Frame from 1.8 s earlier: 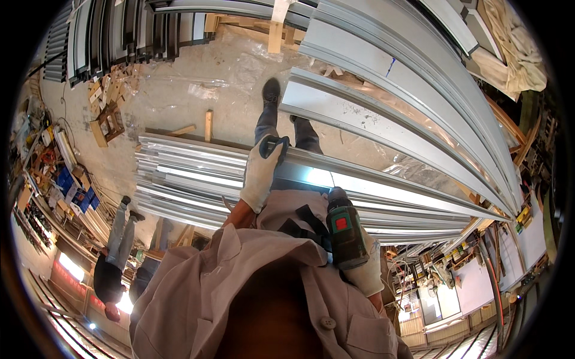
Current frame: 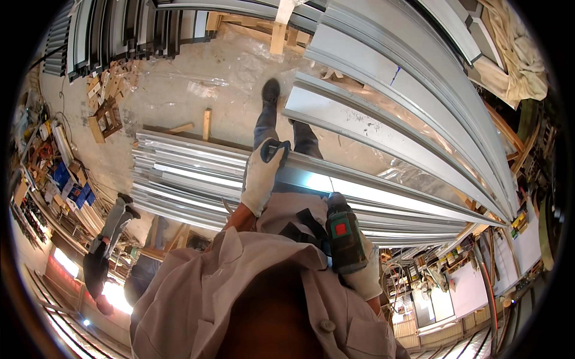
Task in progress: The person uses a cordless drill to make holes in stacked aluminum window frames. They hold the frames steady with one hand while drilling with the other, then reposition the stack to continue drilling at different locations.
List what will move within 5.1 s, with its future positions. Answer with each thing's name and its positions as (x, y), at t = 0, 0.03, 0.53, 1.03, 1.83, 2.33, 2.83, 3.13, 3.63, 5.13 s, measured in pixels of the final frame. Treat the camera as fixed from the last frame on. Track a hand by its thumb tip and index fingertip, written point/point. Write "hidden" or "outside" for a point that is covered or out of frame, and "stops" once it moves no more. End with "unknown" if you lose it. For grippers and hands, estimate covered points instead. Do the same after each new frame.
green and black cordless drill: (344, 234) (345, 233) (344, 235) (344, 234) (346, 234) (346, 233) (346, 232) (345, 220) (346, 208) (341, 232)
long silver aluminum frame profile: (379, 189) (379, 188) (380, 190) (379, 190) (381, 190) (382, 189) (382, 190) (383, 192) (394, 195) (382, 197)
right hand: (336, 249)/(344, 236) (336, 249)/(344, 236) (336, 249)/(344, 236) (336, 251)/(343, 238) (339, 250)/(345, 238) (340, 250)/(346, 238) (340, 250)/(346, 239) (333, 239)/(343, 224) (337, 229)/(346, 215) (330, 248)/(336, 242)

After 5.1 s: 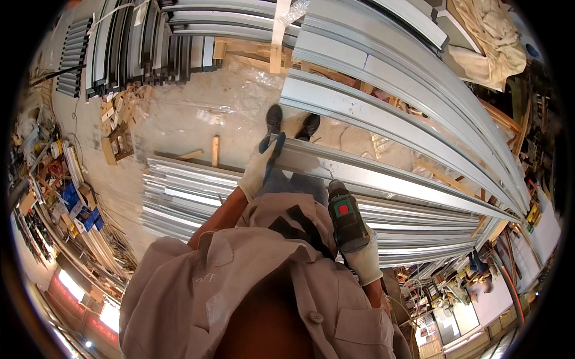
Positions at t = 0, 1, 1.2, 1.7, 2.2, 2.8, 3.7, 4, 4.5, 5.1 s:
green and black cordless drill: (347, 217) (341, 217) (340, 217) (339, 217) (339, 216) (338, 215) (332, 220) stops
left hand: (279, 142)/(283, 138) (277, 141)/(282, 137) (276, 140)/(282, 137) (277, 143)/(283, 138) (277, 139)/(283, 138) (279, 140)/(284, 138) (278, 145)/(278, 142) (278, 147)/(278, 143) (277, 148)/(276, 146) (279, 155)/(271, 144)
right hand: (338, 235)/(344, 229) (331, 233)/(341, 221) (330, 232)/(341, 220) (330, 234)/(340, 222) (331, 234)/(340, 218) (329, 231)/(339, 215) (324, 236)/(337, 220) (322, 236)/(336, 223) stops

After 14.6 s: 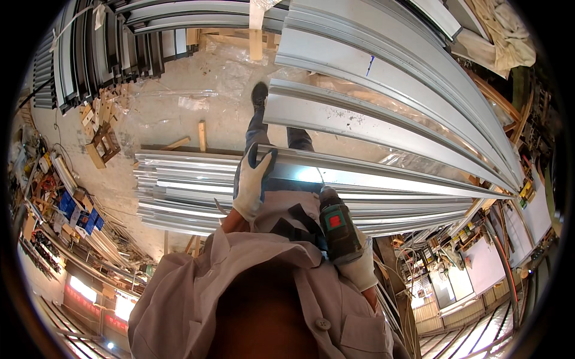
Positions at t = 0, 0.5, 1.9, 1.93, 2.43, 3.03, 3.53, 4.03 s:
green and black cordless drill: (340, 227) (339, 229) (340, 227) (340, 227) (340, 227) (341, 227) (340, 226) (337, 207)
right hand: (332, 244)/(336, 234) (332, 242)/(336, 233) (332, 241)/(337, 232) (332, 241)/(337, 232) (333, 242)/(336, 232) (333, 242)/(337, 233) (333, 240)/(338, 227) (329, 227)/(337, 213)

